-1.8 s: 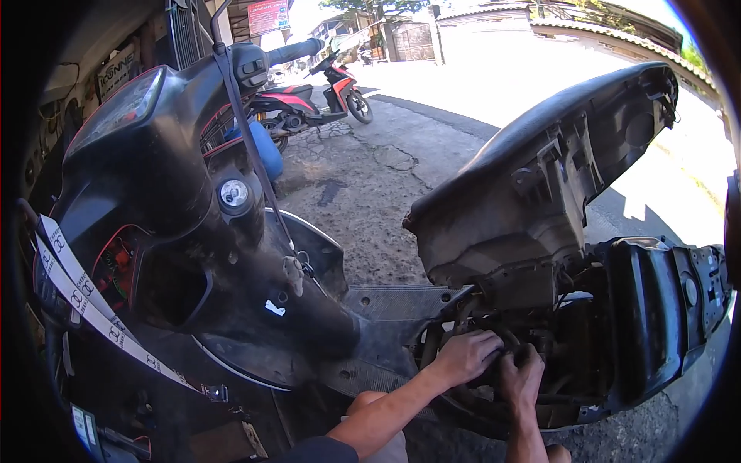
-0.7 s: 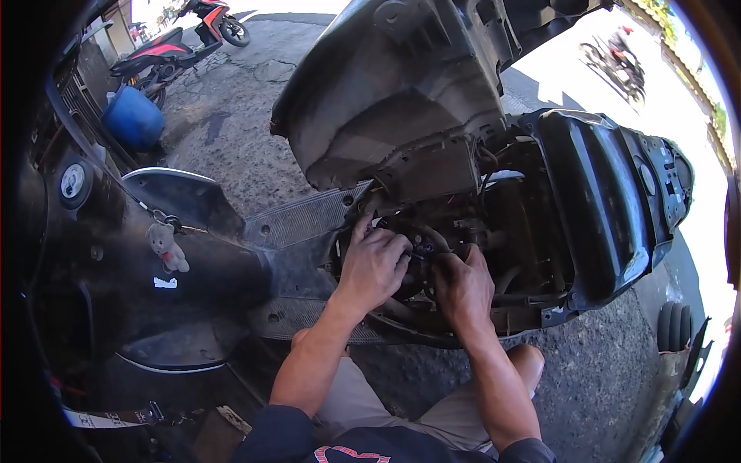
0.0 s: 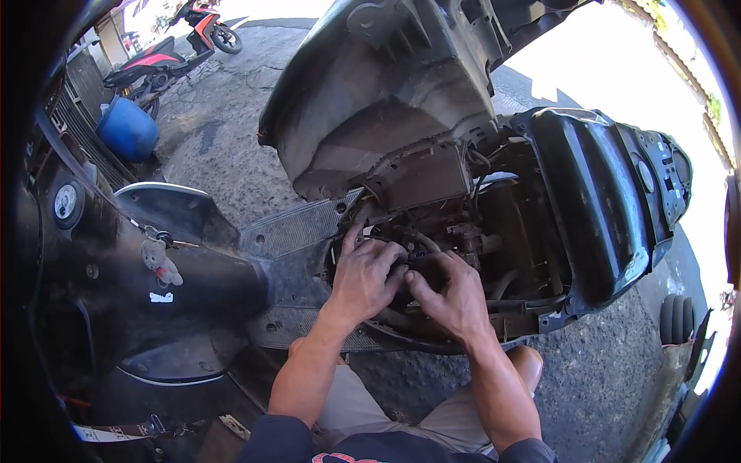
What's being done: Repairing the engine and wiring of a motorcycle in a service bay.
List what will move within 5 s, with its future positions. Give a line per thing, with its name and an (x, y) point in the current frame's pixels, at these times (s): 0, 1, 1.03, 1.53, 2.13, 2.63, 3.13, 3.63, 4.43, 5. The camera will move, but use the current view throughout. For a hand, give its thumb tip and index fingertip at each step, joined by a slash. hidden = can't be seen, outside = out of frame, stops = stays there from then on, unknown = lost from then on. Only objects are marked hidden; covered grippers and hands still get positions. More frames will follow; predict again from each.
left hand: (401, 269)/(401, 257) (402, 269)/(403, 261) (401, 269)/(402, 262) (401, 265)/(402, 257) (404, 270)/(421, 257) (407, 267)/(422, 256) (408, 266)/(423, 255) (410, 274)/(421, 257) (410, 272)/(405, 260) (417, 267)/(411, 253)
right hand: (416, 275)/(424, 263) (454, 267)/(456, 270) (455, 267)/(457, 271) (434, 271)/(441, 264) (432, 268)/(436, 266) (428, 270)/(434, 267) (423, 267)/(427, 265) (426, 279)/(425, 277) (422, 264)/(431, 257) (424, 261)/(422, 245)

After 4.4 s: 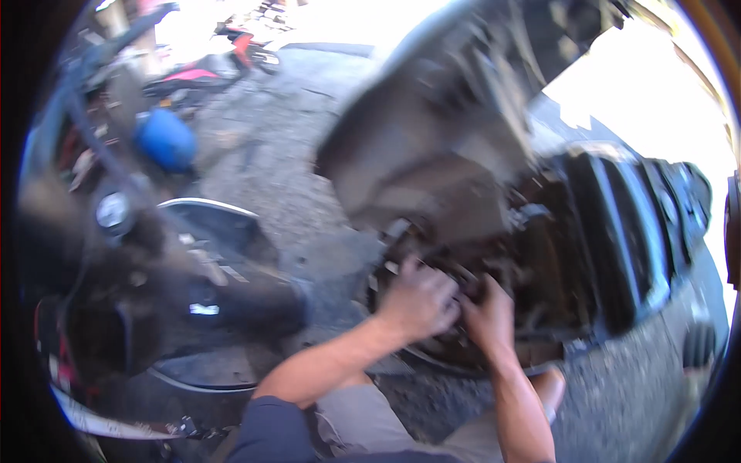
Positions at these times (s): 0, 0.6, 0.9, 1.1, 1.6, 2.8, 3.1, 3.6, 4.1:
left hand: (454, 302)/(450, 291) (460, 298)/(455, 285) (461, 297)/(456, 284) (460, 298)/(455, 284) (435, 288)/(429, 288) (425, 273)/(419, 262) (427, 274)/(420, 265) (427, 275)/(421, 264) (425, 282)/(420, 262)
right hand: (465, 295)/(473, 290) (467, 293)/(466, 278) (469, 289)/(464, 267) (468, 293)/(465, 270) (447, 292)/(449, 278) (429, 282)/(434, 270) (427, 282)/(432, 269) (438, 285)/(441, 273) (442, 284)/(443, 278)

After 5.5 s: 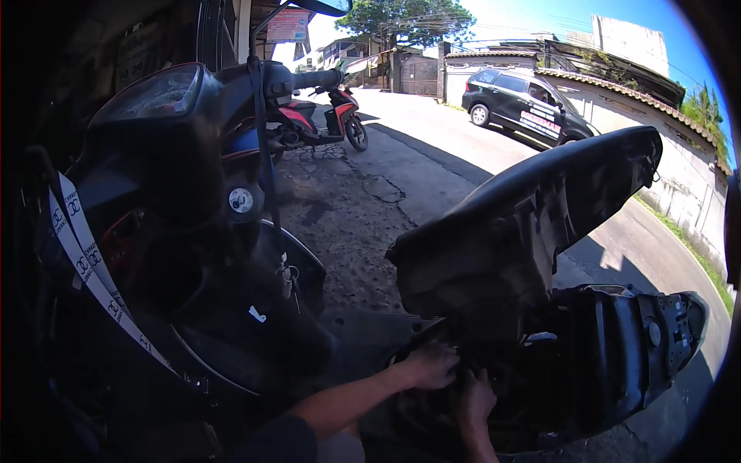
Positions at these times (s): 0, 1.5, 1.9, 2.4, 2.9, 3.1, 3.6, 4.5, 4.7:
left hand: (454, 372)/(449, 364) (455, 380)/(466, 371) (488, 423)/(502, 418) outside (463, 425)/(469, 389) (459, 429)/(459, 385) (466, 422)/(459, 377) (458, 417)/(457, 372) (460, 408)/(460, 376)
right hand: (457, 383)/(463, 368) outside outside outside outside outside outside outside outside

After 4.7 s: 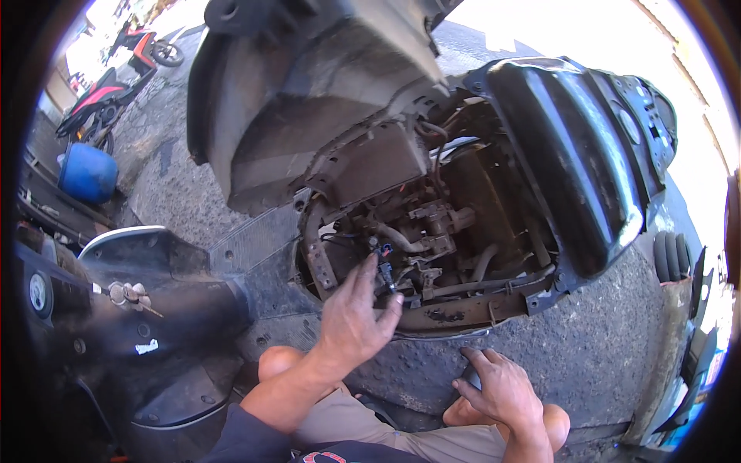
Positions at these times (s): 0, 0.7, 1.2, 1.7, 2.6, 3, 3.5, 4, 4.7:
left hand: (397, 300)/(371, 258) (379, 271)/(372, 245) (379, 269)/(372, 242) (375, 260)/(370, 241) (390, 260)/(389, 249) (392, 260)/(389, 253) (391, 269)/(392, 251) (372, 265)/(382, 244) (367, 266)/(375, 253)
right hand: (459, 384)/(472, 349) (447, 368)/(461, 346) (448, 367)/(460, 338) (447, 382)/(461, 348) (456, 376)/(463, 339) (467, 365)/(471, 339) (471, 384)/(477, 348) (481, 399)/(493, 363) (482, 408)/(493, 371)

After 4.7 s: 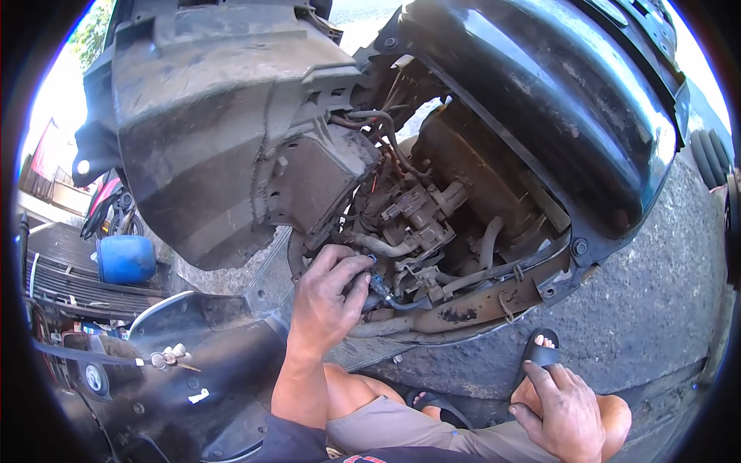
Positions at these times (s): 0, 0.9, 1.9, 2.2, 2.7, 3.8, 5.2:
right hand: (522, 410)/(534, 365) (522, 402)/(532, 360) (518, 378)/(538, 357) (522, 368)/(538, 355) (522, 366)/(539, 338) (503, 359)/(517, 329) (472, 354)/(457, 340)

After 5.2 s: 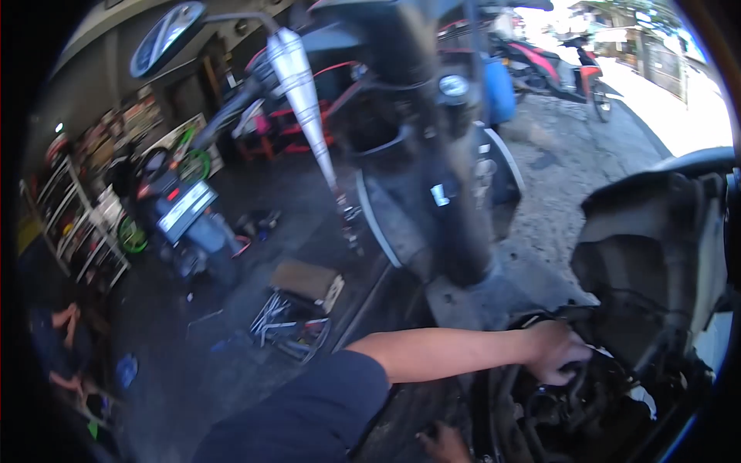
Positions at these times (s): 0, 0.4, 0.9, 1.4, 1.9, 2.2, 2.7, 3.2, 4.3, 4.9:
left hand: (567, 373)/(573, 358) (567, 360)/(568, 344) (447, 379)/(449, 372) (416, 438)/(424, 428) (421, 442)/(436, 412) (406, 422)/(410, 412) (374, 423)/(377, 417) (345, 436)/(345, 430) (546, 356)/(550, 349) (554, 366)/(558, 353)
right hand: (421, 434)/(435, 422) (416, 412)/(428, 402) (452, 369)/(458, 360) (461, 366)/(467, 361) (476, 349)/(483, 344) (485, 345)/(495, 340) unknown

